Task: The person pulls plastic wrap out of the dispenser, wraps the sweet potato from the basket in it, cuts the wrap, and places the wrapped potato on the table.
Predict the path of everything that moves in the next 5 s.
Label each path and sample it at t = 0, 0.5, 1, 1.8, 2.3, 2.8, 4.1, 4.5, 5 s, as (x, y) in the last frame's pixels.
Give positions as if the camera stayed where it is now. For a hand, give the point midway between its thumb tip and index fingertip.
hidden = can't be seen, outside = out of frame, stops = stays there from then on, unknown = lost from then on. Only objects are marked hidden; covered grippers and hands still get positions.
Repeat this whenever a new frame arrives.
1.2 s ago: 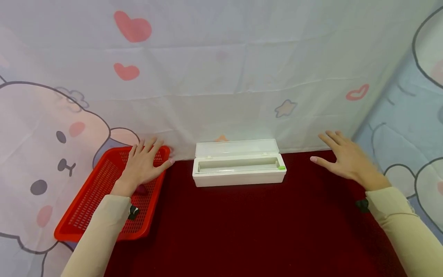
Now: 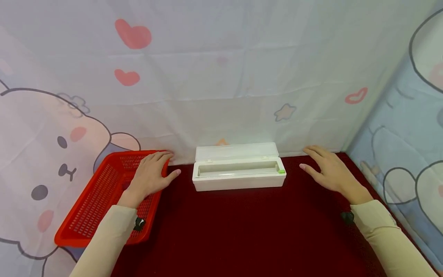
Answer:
left hand: (178, 160) (183, 163) (188, 167) (194, 170) (198, 171) (199, 174) (203, 174) stops

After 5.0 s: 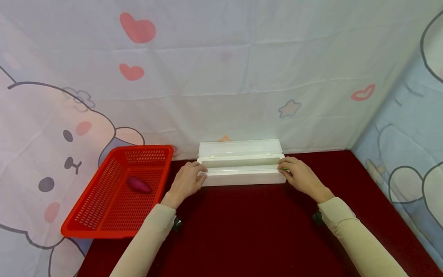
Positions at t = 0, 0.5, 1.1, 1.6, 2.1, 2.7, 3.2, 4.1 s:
left hand: (206, 171) (206, 171) (206, 170) (205, 169) (205, 167) (204, 165) (204, 164) (204, 161)
right hand: (275, 169) (275, 166) (276, 166) (276, 165) (276, 164) (277, 162) (277, 160) (278, 158)

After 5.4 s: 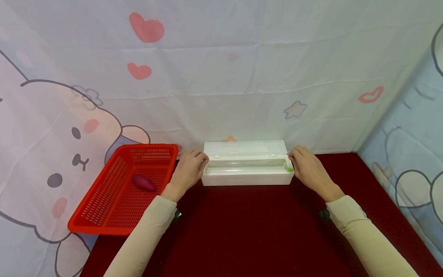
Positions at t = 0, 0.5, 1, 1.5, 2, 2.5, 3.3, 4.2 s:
clear plastic wrap sheet: (248, 165) (248, 164) (248, 163) (248, 162) (248, 160) (248, 159) (249, 157) (249, 154)
left hand: (207, 159) (206, 157) (205, 154) (204, 152) (203, 149) (203, 146) (202, 141) (201, 136)
right hand: (285, 157) (286, 155) (287, 153) (290, 151) (292, 147) (292, 144) (293, 139) (296, 134)

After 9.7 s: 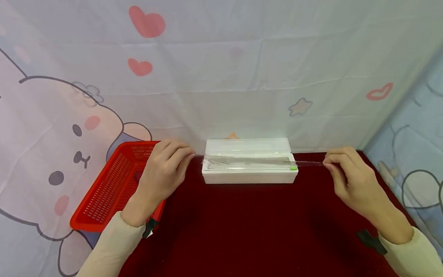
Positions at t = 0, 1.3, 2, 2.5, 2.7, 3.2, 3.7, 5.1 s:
clear plastic wrap sheet: (254, 164) (255, 175) (254, 185) (252, 191) (252, 192) (252, 195) (252, 199) (252, 207)
left hand: (193, 153) (200, 174) (203, 187) (205, 194) (204, 196) (206, 204) (207, 210) (209, 229)
right hand: (318, 163) (314, 175) (309, 189) (305, 195) (305, 197) (304, 206) (302, 211) (295, 228)

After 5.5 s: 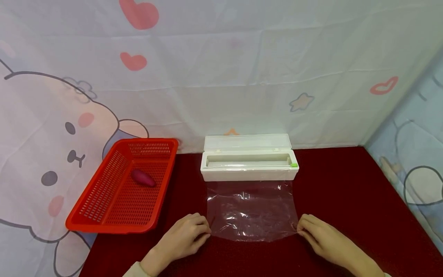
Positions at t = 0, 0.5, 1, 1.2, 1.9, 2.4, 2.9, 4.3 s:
left hand: (208, 230) (208, 231) (206, 232) (206, 232) (203, 230) (203, 232) (199, 220) (171, 175)
right hand: (291, 228) (293, 231) (294, 234) (295, 234) (294, 233) (294, 233) (290, 233) (291, 237)

